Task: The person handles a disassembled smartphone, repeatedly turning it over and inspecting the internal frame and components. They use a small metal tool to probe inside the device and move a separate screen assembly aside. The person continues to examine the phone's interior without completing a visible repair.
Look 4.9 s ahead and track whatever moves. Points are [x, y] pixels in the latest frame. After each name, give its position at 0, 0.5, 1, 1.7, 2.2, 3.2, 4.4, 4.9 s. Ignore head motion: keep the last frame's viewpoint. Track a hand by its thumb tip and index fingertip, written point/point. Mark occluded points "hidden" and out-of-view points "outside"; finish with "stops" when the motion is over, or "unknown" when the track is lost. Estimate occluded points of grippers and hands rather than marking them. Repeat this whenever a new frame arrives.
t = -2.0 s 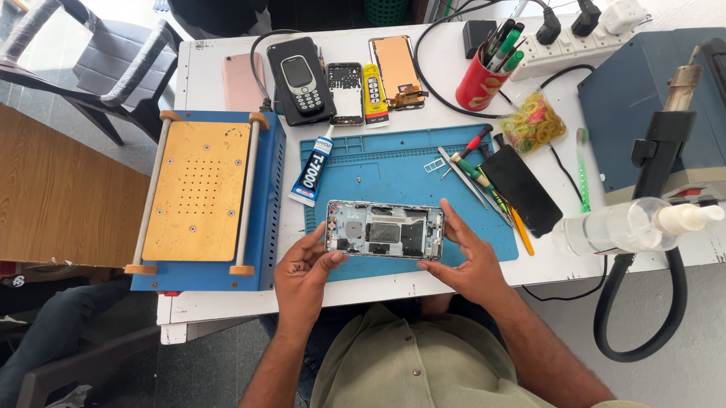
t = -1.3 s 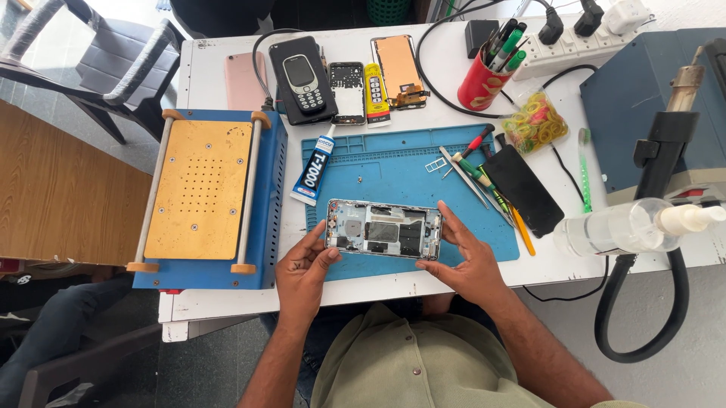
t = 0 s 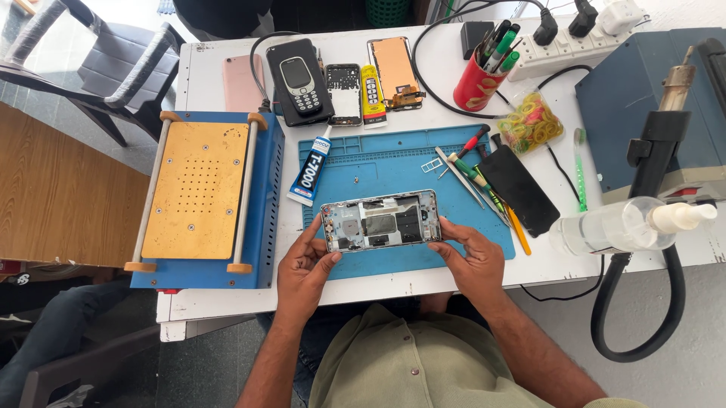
disassembled smartphone frame: [381, 221] [382, 223] [386, 229] [386, 228] [385, 225] [382, 224] [376, 235] [380, 235]
right hand: [433, 247]/[439, 221] [449, 228]/[442, 219] [450, 230]/[441, 227] [446, 227]/[437, 224] [440, 235]/[439, 209] [436, 242]/[438, 207] [367, 226]/[369, 219] [370, 228]/[370, 219]

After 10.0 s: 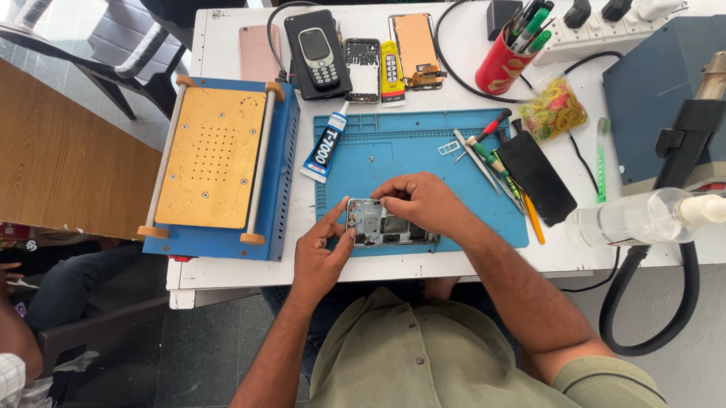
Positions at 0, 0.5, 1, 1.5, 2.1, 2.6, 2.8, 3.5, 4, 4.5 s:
disassembled smartphone frame: [392, 222] [392, 222] [394, 224] [396, 225] [395, 225] [394, 226] [394, 225] [387, 212] [406, 202] [403, 191]
left hand: [355, 233]/[346, 200] [354, 234]/[345, 200] [354, 234]/[346, 201] [353, 234]/[347, 201] [351, 231]/[346, 199] [352, 232]/[345, 201] [352, 231]/[347, 200] [341, 226]/[327, 196] [352, 218]/[347, 188] [350, 213]/[342, 185]
right hand: [386, 203]/[374, 198] [380, 205]/[373, 200] [383, 205]/[374, 202] [385, 207]/[378, 206] [392, 208]/[382, 203] [391, 207]/[378, 203] [391, 207]/[379, 204] [431, 198]/[446, 158] [444, 201]/[435, 183] [462, 208]/[457, 167]

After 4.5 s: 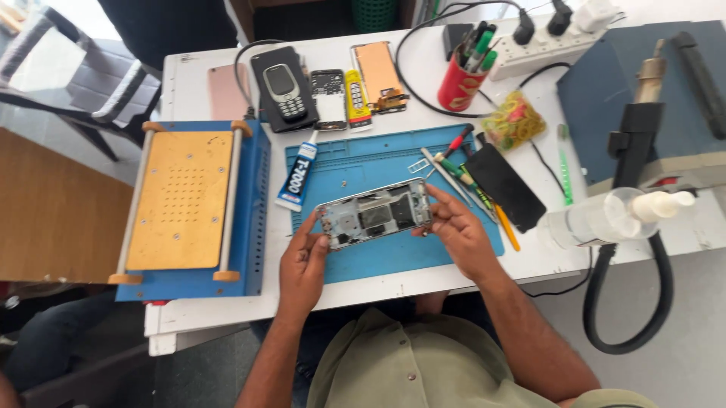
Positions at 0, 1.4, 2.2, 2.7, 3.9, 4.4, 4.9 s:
disassembled smartphone frame: [375, 213] [377, 220] [380, 224] [382, 229] [378, 228] [376, 227] [375, 223]
left hand: [325, 239]/[316, 213] [334, 246]/[320, 214] [336, 246]/[323, 214] [338, 248]/[326, 217] [333, 246]/[322, 215] stops
right hand: [434, 224]/[425, 185] [425, 221]/[422, 211] [429, 217]/[426, 226] [431, 219]/[420, 224] [438, 213]/[421, 222] [428, 239]/[417, 214] [425, 244]/[420, 200]

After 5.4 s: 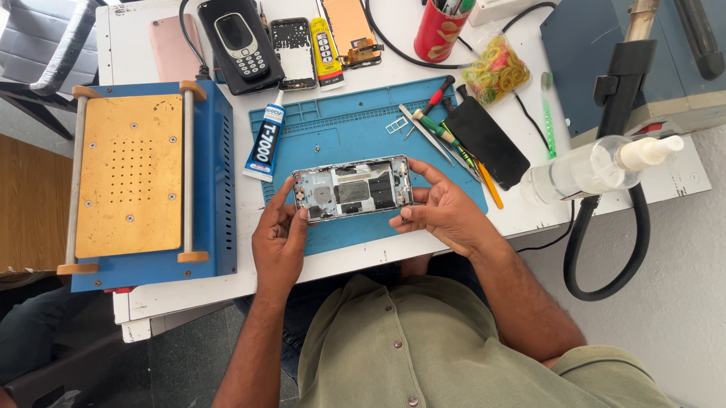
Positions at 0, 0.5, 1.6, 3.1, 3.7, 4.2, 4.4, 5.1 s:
disassembled smartphone frame: [353, 188] [356, 193] [358, 195] [356, 223] [356, 224] [363, 204] [362, 207] [336, 173]
left hand: [305, 212]/[291, 180] [310, 215]/[289, 181] [311, 217]/[298, 187] [299, 222]/[302, 235] [300, 221]/[302, 235] [311, 225]/[295, 197] [309, 219]/[296, 191] [320, 233]/[353, 194]
right hand: [404, 210]/[400, 161] [417, 184]/[400, 183] [415, 190]/[404, 189] [406, 226]/[407, 210] [409, 225]/[408, 215] [410, 209]/[406, 204] [408, 208]/[398, 206] [360, 246]/[359, 227]

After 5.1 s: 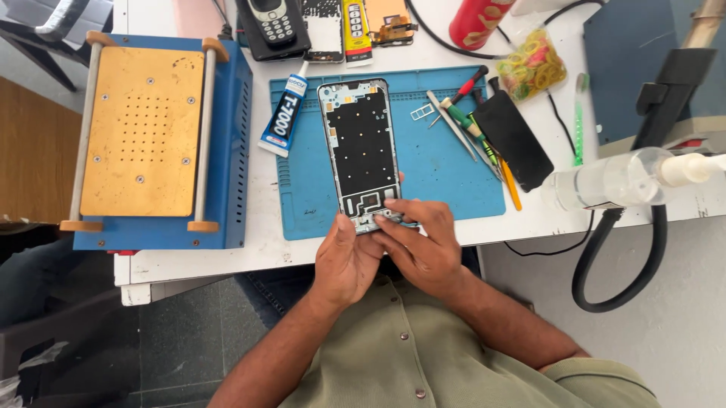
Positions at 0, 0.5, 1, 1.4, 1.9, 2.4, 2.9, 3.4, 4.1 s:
disassembled smartphone frame: [361, 155] [364, 164] [366, 171] [369, 173] [373, 171] [368, 166] [402, 157] [389, 174] [387, 178]
left hand: [339, 216]/[376, 179] [340, 221]/[379, 200] [338, 224]/[377, 210] [343, 236]/[384, 219] [357, 238]/[387, 211] [360, 232]/[383, 222] [346, 237]/[353, 212] [320, 228]/[326, 207] [395, 255]/[388, 287]
right hand: [376, 234]/[380, 214] [372, 238]/[373, 201] [380, 256]/[392, 218] [390, 260]/[413, 215] [398, 257]/[421, 217] [395, 240]/[413, 201] [455, 165]/[453, 156] [429, 180]/[432, 154] [421, 244]/[388, 194]

